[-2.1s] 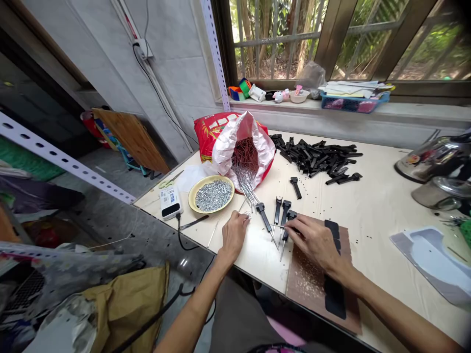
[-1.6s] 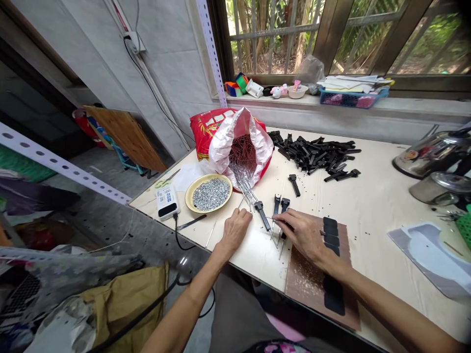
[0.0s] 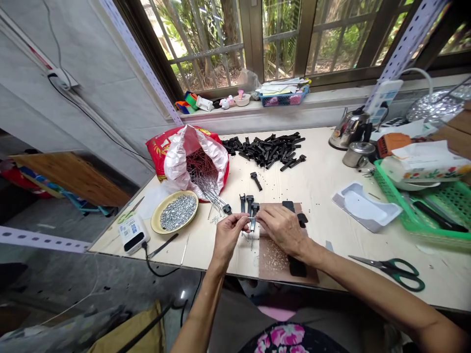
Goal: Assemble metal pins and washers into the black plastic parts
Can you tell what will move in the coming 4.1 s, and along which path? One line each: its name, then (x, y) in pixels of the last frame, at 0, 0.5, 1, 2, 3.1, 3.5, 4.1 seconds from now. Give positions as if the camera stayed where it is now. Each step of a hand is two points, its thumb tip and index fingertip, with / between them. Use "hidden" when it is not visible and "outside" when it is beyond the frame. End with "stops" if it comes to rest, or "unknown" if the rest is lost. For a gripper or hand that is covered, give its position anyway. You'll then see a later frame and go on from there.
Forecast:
black plastic part with metal pin: (299, 220) (312, 229) (338, 228) (330, 202) hidden hidden hidden
black plastic part with metal pin: (228, 211) (228, 211) (228, 211) (228, 211) (228, 211) (228, 211) (251, 209)
left hand: (248, 217)/(249, 216) (263, 218)/(262, 217) (285, 219)/(286, 217) (271, 220)/(262, 209) (264, 225)/(257, 214) (215, 227)/(216, 225) (216, 227)/(218, 227)
right hand: (259, 219)/(260, 221) (272, 219)/(272, 222) (298, 223)/(295, 224) (298, 221)/(295, 226) (358, 286)/(362, 295) unknown

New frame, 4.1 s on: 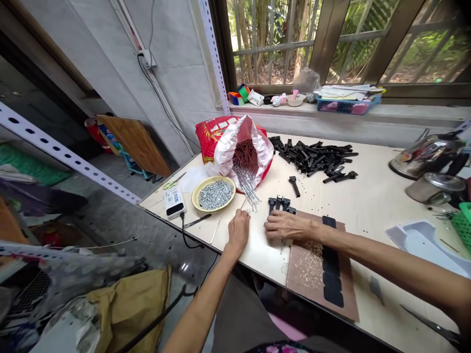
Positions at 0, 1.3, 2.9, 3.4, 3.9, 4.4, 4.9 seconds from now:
black plastic part with metal pin: (288, 211) (302, 228) (393, 236) hidden hidden hidden hidden
black plastic part with metal pin: (285, 205) (285, 205) (285, 205) (285, 205) (285, 205) (288, 211) (284, 216)
left hand: (248, 217)/(251, 218) (280, 217)/(276, 214) (311, 232)/(302, 219) (314, 231)/(310, 219) unknown
right hand: (272, 230)/(273, 235) (288, 222)/(286, 223) (347, 251)/(343, 251) outside outside/(436, 303) (284, 230)/(284, 237) (278, 215)/(270, 214)

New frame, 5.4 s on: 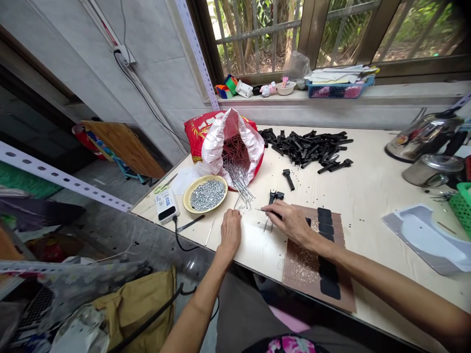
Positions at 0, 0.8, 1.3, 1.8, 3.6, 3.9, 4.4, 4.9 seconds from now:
black plastic part with metal pin: (286, 217) (317, 233) (334, 234) (342, 246) hidden hidden hidden hidden
black plastic part with metal pin: (272, 198) (272, 198) (272, 198) (272, 198) (272, 198) (272, 198) (273, 201) (295, 214)
left hand: (238, 216)/(242, 218) (264, 216)/(261, 212) (277, 219)/(276, 216) (294, 223)/(291, 219) (300, 234)/(298, 221) (252, 214)/(254, 211) (246, 209)/(247, 210) (262, 208)/(261, 208)
right hand: (269, 213)/(263, 211) (275, 221)/(270, 217) (289, 222)/(290, 223) (302, 224)/(301, 230) outside (313, 238)/(301, 237) (262, 208)/(257, 209) (276, 210)/(269, 207)

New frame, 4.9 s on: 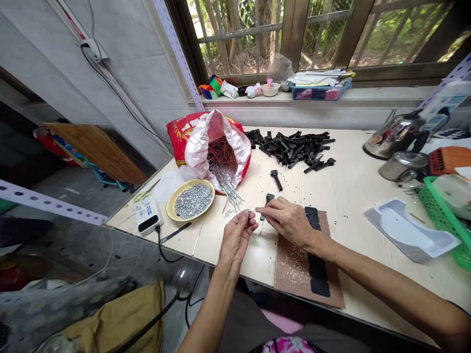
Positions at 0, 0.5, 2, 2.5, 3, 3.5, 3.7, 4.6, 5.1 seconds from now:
black plastic part with metal pin: (283, 217) (324, 219) hidden (369, 247) hidden hidden hidden hidden hidden
black plastic part with metal pin: (267, 204) (267, 204) (267, 204) (267, 204) (267, 204) (268, 204) (270, 207) (288, 219) (313, 227)
left hand: (249, 214)/(249, 213) (266, 216)/(264, 214) (291, 226)/(278, 212) (290, 225)/(279, 211) (284, 231)/(281, 223) (225, 218)/(227, 216) (224, 218)/(226, 219) (248, 215)/(247, 215) (257, 217)/(255, 216)
right hand: (264, 215)/(257, 212) (280, 218)/(279, 219) unknown

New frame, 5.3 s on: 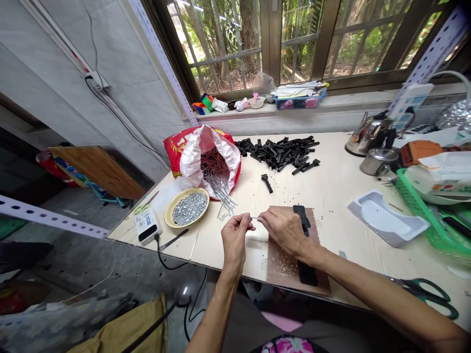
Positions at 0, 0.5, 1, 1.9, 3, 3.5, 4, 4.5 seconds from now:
black plastic part with metal pin: (300, 224) (356, 222) (347, 214) outside (348, 248) (411, 269) hidden hidden
left hand: (249, 216)/(249, 218) (277, 222)/(267, 214) (280, 226)/(271, 214) (280, 227)/(273, 215) (279, 225)/(273, 215) (280, 225)/(274, 215) (276, 229)/(273, 219) (237, 202)/(235, 198)
right hand: (260, 219)/(263, 222) (316, 216)/(316, 218) (313, 225)/(312, 232) outside (313, 238)/(313, 244) (361, 269)/(358, 272) (358, 241)/(343, 235) (264, 184)/(262, 178)

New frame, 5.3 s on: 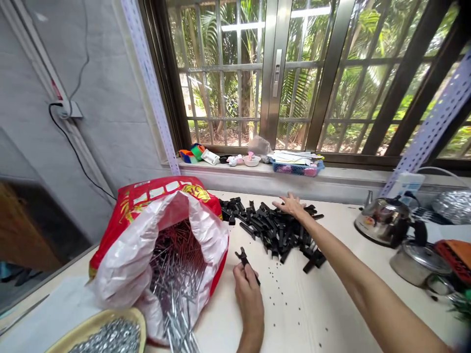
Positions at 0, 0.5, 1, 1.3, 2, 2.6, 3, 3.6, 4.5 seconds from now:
pile of black plastic parts: (278, 228) (281, 252) (289, 247) (279, 251) (301, 272) (286, 276) (284, 280) (311, 293) (322, 330)
right hand: (274, 202)/(279, 198) (258, 224)/(262, 225) (214, 209)/(214, 205) (224, 235)/(225, 227) (304, 207)/(303, 205) (262, 199)/(267, 198) (243, 225)/(245, 220) (274, 255)/(278, 258) outside

